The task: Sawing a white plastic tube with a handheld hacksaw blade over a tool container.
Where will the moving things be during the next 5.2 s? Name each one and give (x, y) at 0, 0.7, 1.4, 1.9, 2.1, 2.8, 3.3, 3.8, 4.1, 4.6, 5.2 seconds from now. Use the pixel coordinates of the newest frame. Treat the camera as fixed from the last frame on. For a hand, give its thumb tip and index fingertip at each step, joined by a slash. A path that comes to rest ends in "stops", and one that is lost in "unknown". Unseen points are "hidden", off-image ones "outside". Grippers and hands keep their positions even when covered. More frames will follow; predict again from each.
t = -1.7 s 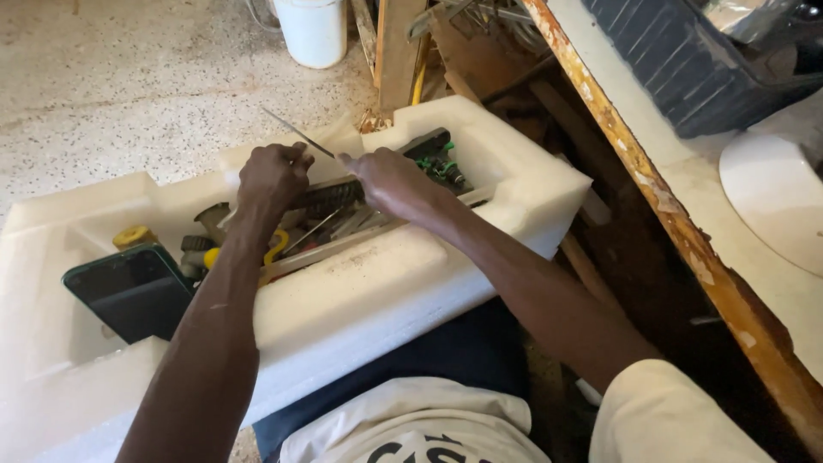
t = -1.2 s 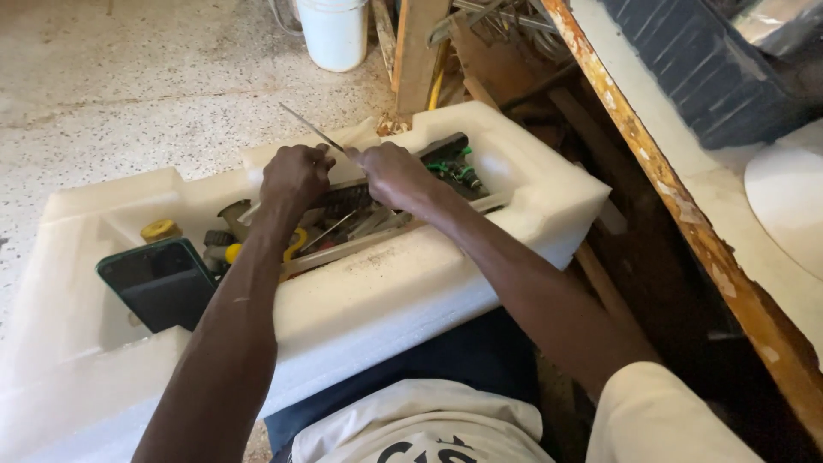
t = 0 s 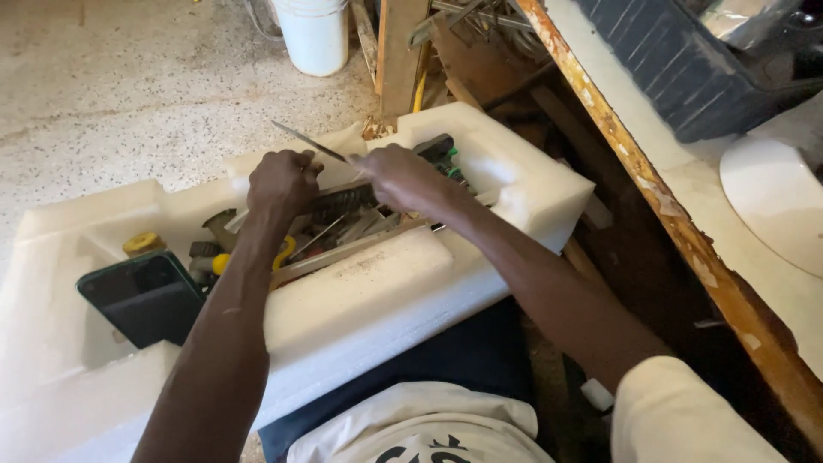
metal hacksaw blade: (334, 154) (328, 149) (312, 144) (317, 147) (337, 155) (332, 150) (327, 148) (321, 147) (349, 161) stops
left hand: (314, 170)/(317, 163) (324, 174)/(319, 171) (314, 166)/(317, 173) (323, 170)/(321, 169) (322, 169)/(320, 165) (328, 168)/(333, 172) (316, 168)/(314, 165) (319, 173)/(313, 170) (315, 167)/(316, 169) stops
right hand: (370, 177)/(355, 173) (360, 173)/(352, 173) (340, 170)/(322, 165) (342, 174)/(327, 169) (366, 171)/(357, 180) (363, 174)/(354, 177) (358, 173)/(337, 163) (355, 175)/(344, 171) (404, 182)/(375, 175) stops

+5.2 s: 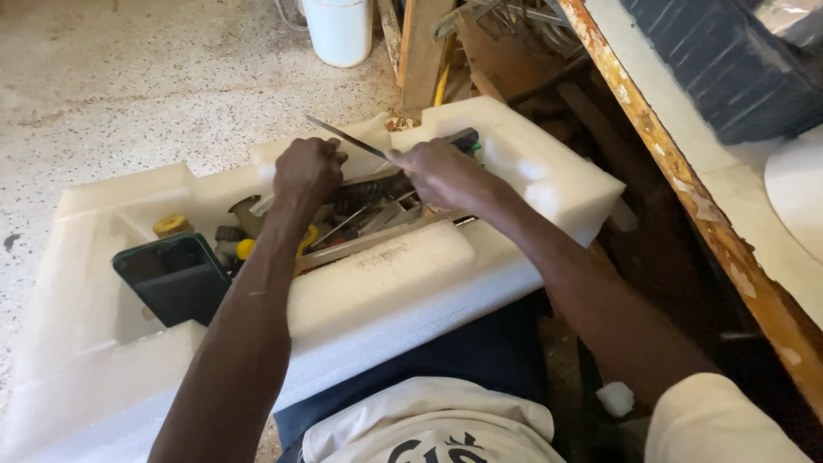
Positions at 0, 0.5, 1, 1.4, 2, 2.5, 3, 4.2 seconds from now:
metal hacksaw blade: (370, 149) (357, 146) (343, 139) (352, 146) (348, 141) (350, 144) (358, 142) (341, 142)
left hand: (345, 161)/(344, 158) (339, 161)/(339, 156) (339, 163)/(336, 153) (342, 167)/(339, 160) (333, 161)/(325, 160) stops
right hand: (421, 174)/(399, 165) (393, 175)/(383, 177) (374, 168)/(364, 167) (386, 179)/(367, 182) (394, 166)/(368, 154) (390, 179)/(362, 167) (394, 168)/(371, 152) (377, 174)/(356, 161)

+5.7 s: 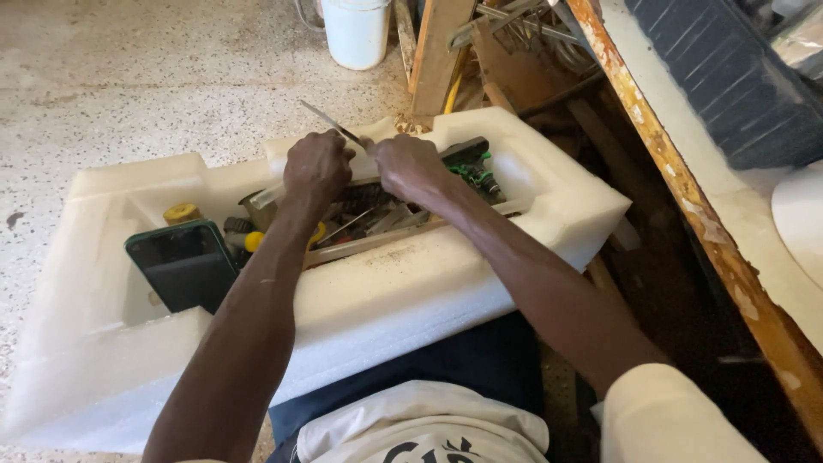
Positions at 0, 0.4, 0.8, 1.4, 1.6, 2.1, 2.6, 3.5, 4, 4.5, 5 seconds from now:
metal hacksaw blade: (354, 138) (364, 145) (368, 140) (370, 145) (363, 144) (364, 146) (363, 148) (350, 139) (351, 136) (345, 135) (353, 138)
left hand: (350, 161)/(342, 161) (352, 159)/(344, 160) (353, 157)/(350, 150) (347, 157)/(350, 145) (350, 156)/(349, 144) (354, 155)/(338, 151) (352, 160)/(336, 161) stops
right hand: (381, 166)/(375, 165) (393, 169)/(394, 179) (388, 171)/(373, 150) (395, 174)/(374, 152) (395, 176)/(374, 153) (400, 175)/(380, 158) (395, 175)/(388, 181) (376, 159)/(362, 151) (375, 163)/(359, 151) (372, 162)/(364, 157) (373, 173)/(371, 166)

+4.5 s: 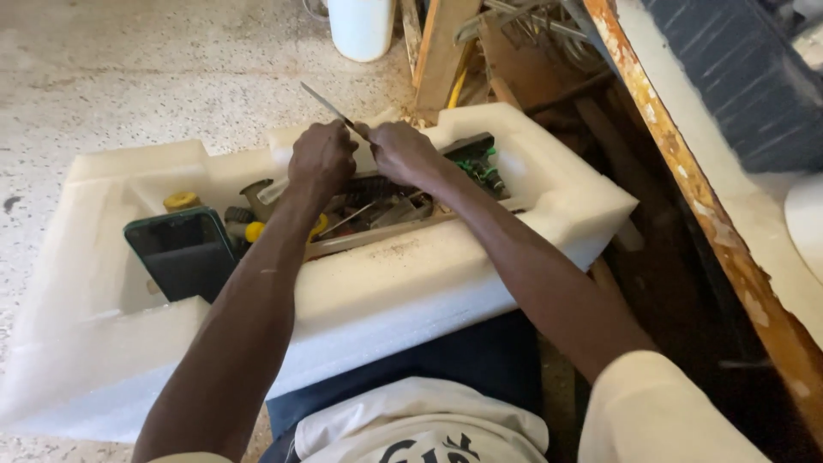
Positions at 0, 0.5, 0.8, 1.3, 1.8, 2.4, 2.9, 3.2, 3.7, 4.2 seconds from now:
metal hacksaw blade: (352, 126) (361, 130) (373, 135) (378, 142) (381, 145) (384, 147) (359, 107) (413, 77) (396, 81) (402, 98)
white plastic tube: (345, 141) (344, 140) (346, 142) (352, 143) (357, 148) (357, 146) (351, 138) (345, 134) (310, 114) (334, 130)
white foam tool container: (351, 237) (351, 237) (351, 237) (351, 237) (351, 237) (351, 237) (351, 237) (356, 238) (343, 250) (348, 273)
left hand: (355, 150)/(344, 146) (357, 148)/(345, 152) (362, 151)/(344, 152) (366, 157)/(342, 161) (374, 163)/(356, 170) (369, 160)/(356, 165) (370, 153)/(354, 160) (367, 135)/(342, 145) (327, 115)/(302, 128) (348, 133)/(329, 147)
right hand: (379, 155)/(371, 150) (381, 166)/(379, 159) (397, 166)/(388, 162) (406, 172)/(387, 160) (412, 176)/(391, 164) (410, 173)/(399, 164) (387, 145)/(370, 121) (421, 113)/(422, 118) (411, 115)/(413, 123) (419, 132)/(422, 137)

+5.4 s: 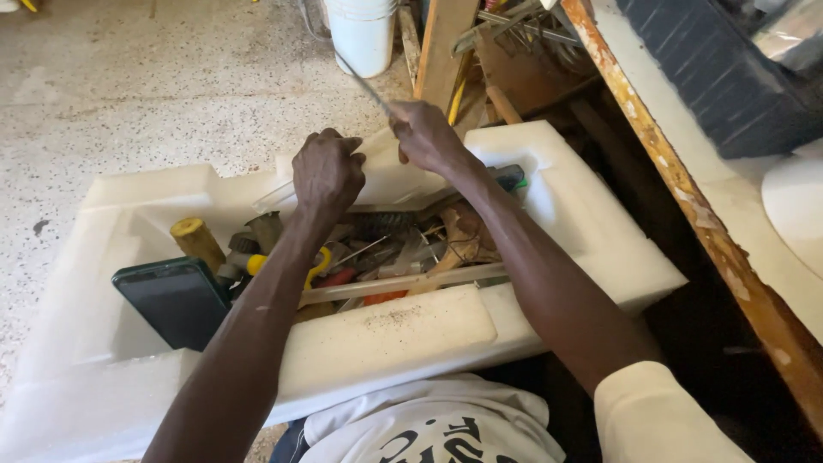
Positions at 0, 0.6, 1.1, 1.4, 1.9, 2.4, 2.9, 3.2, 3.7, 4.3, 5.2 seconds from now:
metal hacksaw blade: (381, 102) (363, 140) (369, 138) (375, 149) (376, 151) (369, 148) (370, 148) (385, 157) stops
left hand: (362, 159)/(361, 149) (363, 161)/(352, 160) (369, 160)/(358, 161) (369, 160)/(355, 160) (365, 163)/(351, 162) (363, 162)/(348, 162) (362, 163)/(350, 165) (368, 161)/(356, 160) (367, 165)/(358, 162) (369, 164)/(360, 164) (370, 161)/(353, 156)
right hand: (393, 126)/(375, 123) (390, 161)/(376, 161) (392, 168)/(378, 162) (407, 174)/(387, 161) (402, 174)/(385, 155) (389, 170)/(375, 164) (392, 172)/(377, 165) (412, 186)/(400, 174) (411, 186)/(394, 172) (416, 175)/(393, 162) (410, 179)/(392, 169)

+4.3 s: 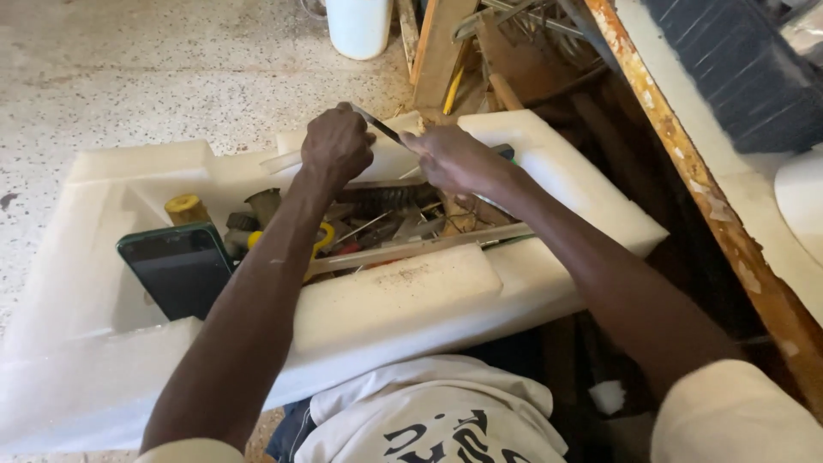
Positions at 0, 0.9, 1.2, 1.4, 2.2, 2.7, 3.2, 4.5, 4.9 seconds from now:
right hand: (423, 158)/(398, 143) (418, 161)/(398, 150) (400, 149)/(385, 147) (414, 159)/(392, 149) (402, 145)/(399, 156) (415, 155)/(400, 150) (412, 159)/(407, 157) (404, 150)/(390, 149) (404, 149)/(387, 136)

